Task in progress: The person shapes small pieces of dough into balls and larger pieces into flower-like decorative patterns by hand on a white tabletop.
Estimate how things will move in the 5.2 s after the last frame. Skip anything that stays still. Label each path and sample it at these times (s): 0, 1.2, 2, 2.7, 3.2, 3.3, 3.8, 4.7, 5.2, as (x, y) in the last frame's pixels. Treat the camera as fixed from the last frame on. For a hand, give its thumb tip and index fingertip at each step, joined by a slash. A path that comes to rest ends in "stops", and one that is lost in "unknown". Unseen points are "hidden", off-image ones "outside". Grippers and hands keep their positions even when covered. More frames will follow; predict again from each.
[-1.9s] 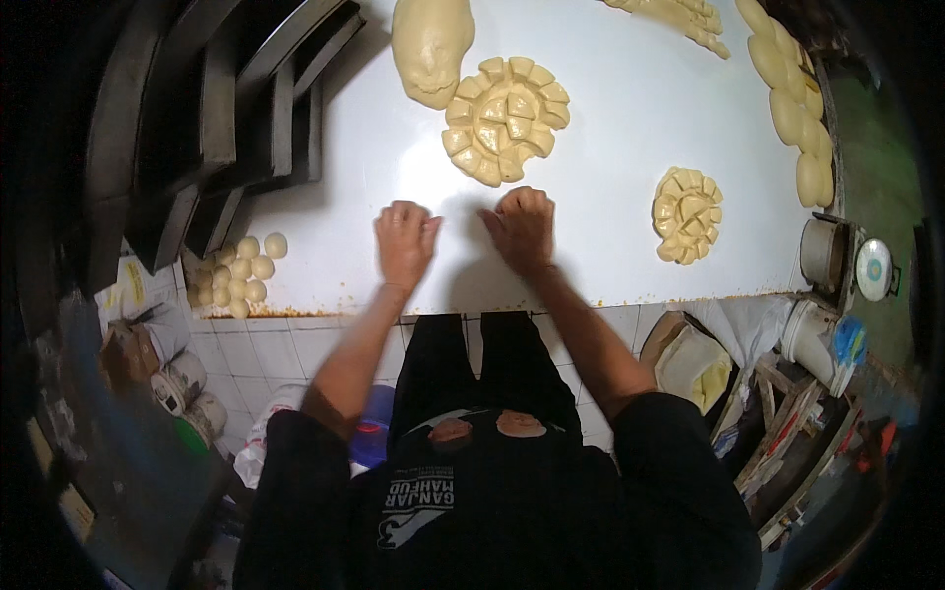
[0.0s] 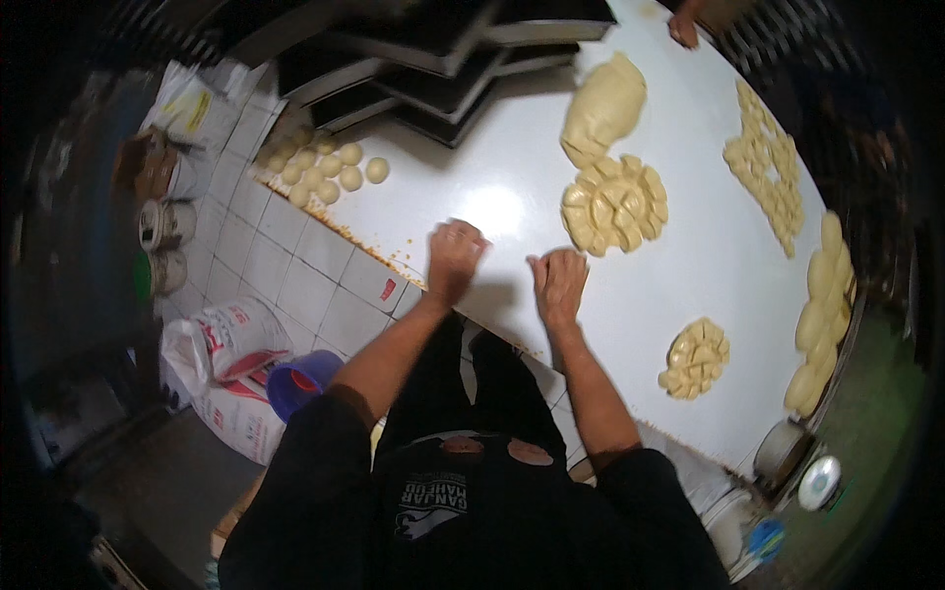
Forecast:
small dough ball: (560, 274) (400, 157) stops
small dough ball: (459, 245) (487, 259) (321, 199) hidden hidden hidden hidden hidden hidden
small dough ball: hidden hidden hidden hidden (584, 258) (551, 316) (584, 324) (564, 281) (551, 319)
small dough ball: hidden hidden hidden (611, 252) (478, 282) (442, 289) (461, 252) (473, 244) (445, 294)
left hand: (480, 262)/(476, 260) (389, 314)/(375, 291) (297, 220)/(317, 212) (538, 288)/(539, 281) (486, 291)/(487, 264) (461, 305)/(479, 278) (488, 276)/(486, 264) (499, 275)/(490, 253) (475, 295)/(469, 288)
right hand: (527, 274)/(540, 273) (448, 264)/(461, 257) (326, 222)/(329, 194) (580, 266)/(592, 257) (557, 259)/(574, 258) (548, 307)/(560, 306) (550, 300)/(560, 301) (529, 287)/(540, 287) (522, 304)/(536, 304)

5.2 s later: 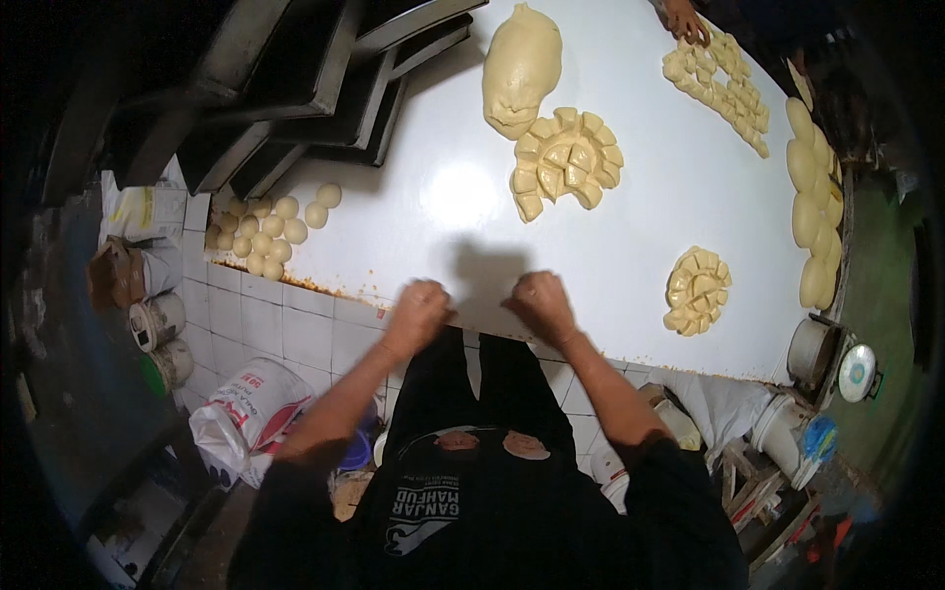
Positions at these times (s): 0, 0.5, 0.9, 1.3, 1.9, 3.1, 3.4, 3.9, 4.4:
small dough ball: (537, 295) (532, 260) (555, 277) (364, 194) (355, 198) stops
small dough ball: (424, 305) (452, 268) (434, 291) (436, 283) (476, 228) (334, 222) stops
small dough ball: hidden hidden hidden hidden hidden hidden (517, 178) (514, 258) (530, 299)
small dough ball: hidden hidden hidden hidden hidden (440, 313) (403, 296) (442, 251) (395, 283)
left hand: (454, 295)/(446, 291) (476, 274)/(465, 268) (447, 285)/(445, 273) (448, 295)/(439, 269) (398, 334)/(388, 314) (423, 287)/(429, 279) (403, 282)/(409, 273) (455, 261)/(452, 243) (430, 281)/(423, 272)
right hand: (504, 289)/(519, 285) (504, 270)/(519, 267) (541, 282)/(540, 272) (367, 210)/(379, 175) (437, 242)/(447, 234) (447, 299)/(458, 287) (503, 194)/(518, 182) (489, 263)/(502, 257) (492, 279)/(505, 276)

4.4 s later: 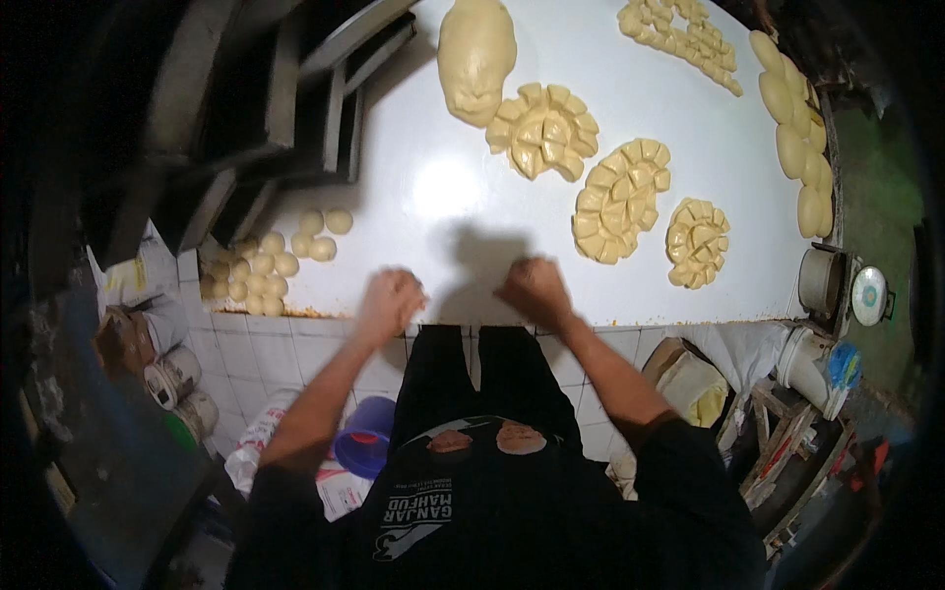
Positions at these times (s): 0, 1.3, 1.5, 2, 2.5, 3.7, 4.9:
small dough ball: (532, 282) (511, 286) (530, 295) (508, 222) (527, 257) (347, 245) (347, 245)
small dough ball: (394, 295) (411, 304) (413, 305) (415, 251) (418, 297) (305, 276) (305, 276)
small dough ball: hidden hidden hidden hidden hidden (499, 334) (432, 236)
left hand: (429, 285)/(420, 278) (479, 119)/(466, 121) (437, 282)/(424, 271) (447, 254)/(436, 250) (435, 292)/(427, 286) (500, 289)/(503, 287) (465, 246)/(458, 237)
right hand: (490, 270)/(502, 265) (489, 287)/(494, 276) (500, 293)/(507, 284) (482, 252)/(493, 239) (515, 266)/(511, 244) (510, 295)/(515, 288) (530, 236)/(546, 217)

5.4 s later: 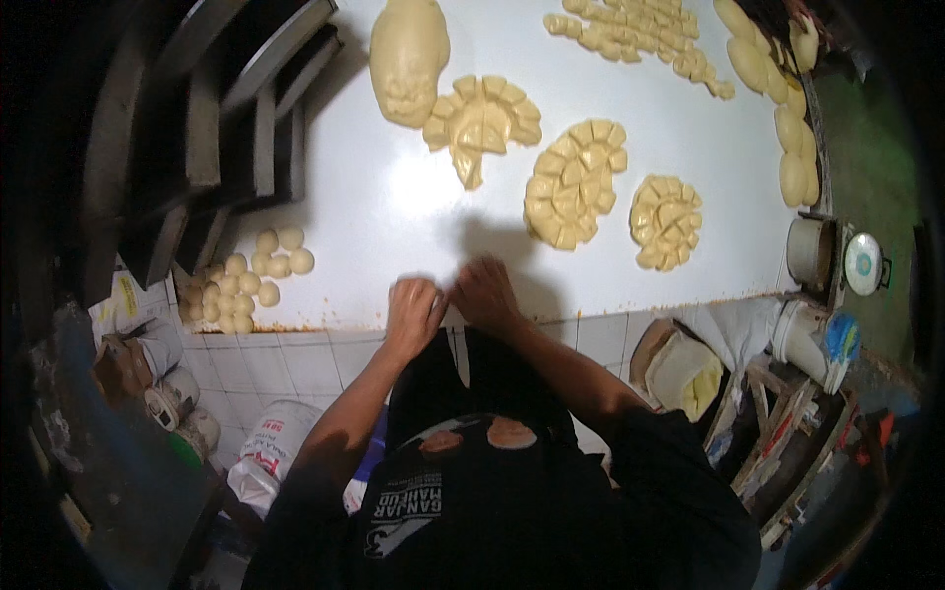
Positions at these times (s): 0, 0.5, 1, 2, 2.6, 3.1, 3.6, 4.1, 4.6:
small dough ball: (481, 285) (504, 224) (500, 239) (493, 268) (489, 263) (314, 238) stops
small dough ball: (416, 302) (368, 262) (376, 299) (378, 302) (383, 303) (364, 285) (283, 286) stops
small dough ball: hidden hidden hidden hidden hidden hidden hidden (493, 125) (481, 301)
small dough ball: hidden hidden hidden hidden hidden hidden (450, 242) (396, 289) (398, 313)
left hand: (435, 284)/(427, 278) (399, 256)/(389, 252) (396, 289)/(391, 273) (405, 291)/(396, 283) (412, 291)/(405, 285) (315, 306)/(307, 287) (409, 268)/(415, 257) (407, 288)/(407, 266) (416, 311)/(411, 299)
right hand: (460, 277)/(472, 271) (468, 248)/(477, 231) (436, 88)/(442, 83) (460, 272)/(468, 265) (479, 265)/(474, 251) (375, 279)/(379, 256) (445, 241)/(450, 234) (484, 148)/(495, 114) (451, 289)/(458, 281)

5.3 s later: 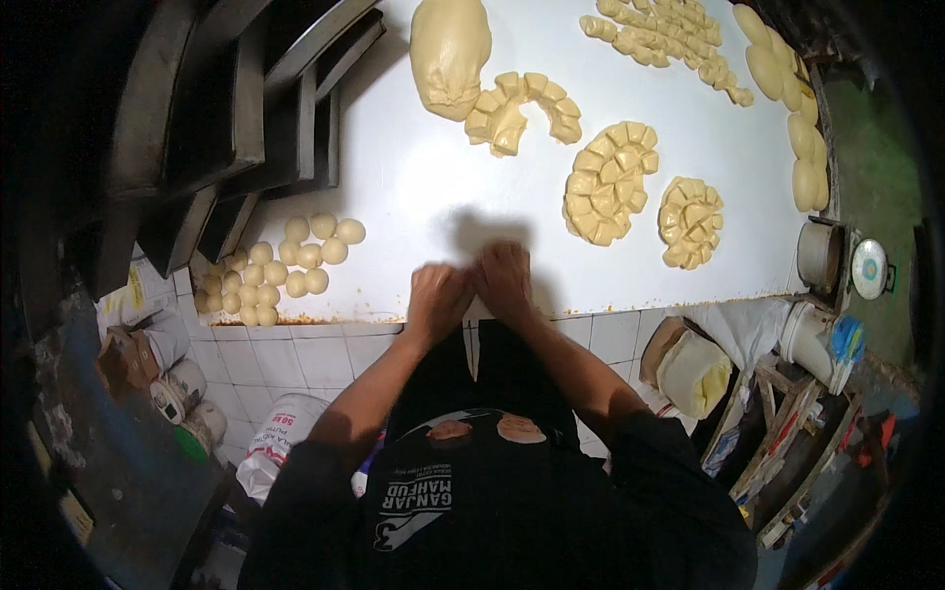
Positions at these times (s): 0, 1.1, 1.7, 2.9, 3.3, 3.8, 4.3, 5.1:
small dough ball: (501, 267) (523, 206) (378, 192) (364, 205) stops
small dough ball: (440, 289) (394, 274) (442, 282) (448, 261) (466, 260) (315, 275) hidden hidden
small dough ball: hidden hidden hidden hidden hidden hidden (575, 134) (378, 301)
left hand: (457, 281)/(452, 276) (430, 265)/(418, 258) (471, 286)/(458, 264) (434, 405)/(425, 394) (402, 390)/(395, 381) (325, 337)/(299, 323) (382, 288)/(371, 262) (404, 307)/(407, 277)
right hand: (481, 261)/(495, 250) (481, 219)/(500, 215) (385, 206)/(381, 166) (427, 272)/(418, 263) (478, 271)/(461, 241) (321, 293)/(311, 277) (569, 139)/(583, 140) (512, 266)/(529, 263)

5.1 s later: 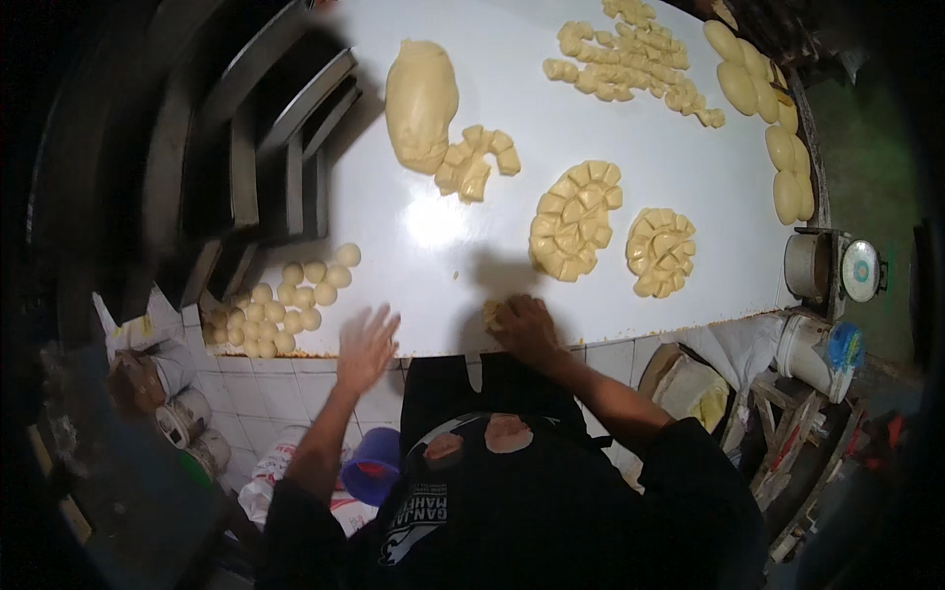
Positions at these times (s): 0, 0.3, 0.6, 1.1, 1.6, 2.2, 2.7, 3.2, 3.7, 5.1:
small dough ball: (498, 314) (470, 314) (468, 291) (492, 307) (514, 322) (480, 308) (490, 245) (503, 280) (355, 222) (355, 222)
small dough ball: (369, 336) (408, 335) (410, 319) (382, 290) (379, 343) (417, 331) (392, 288) (404, 330) (425, 318) (461, 286)
left hand: (392, 343)/(395, 315) (426, 326)/(416, 313) (427, 316)/(421, 316) (386, 292)/(387, 282) (408, 341)/(397, 328) (434, 321)/(426, 315) (421, 280)/(411, 277) (424, 325)/(414, 311) (404, 354)/(383, 335) (342, 349)/(311, 329)
right hand: (490, 305)/(506, 302) (442, 314)/(454, 309) (432, 286)/(448, 282) (440, 179)/(441, 172) (484, 331)/(493, 323) (448, 313)/(457, 307) (456, 260)/(471, 255) (497, 296)/(490, 282) (410, 319)/(407, 292) (440, 293)/(449, 283)

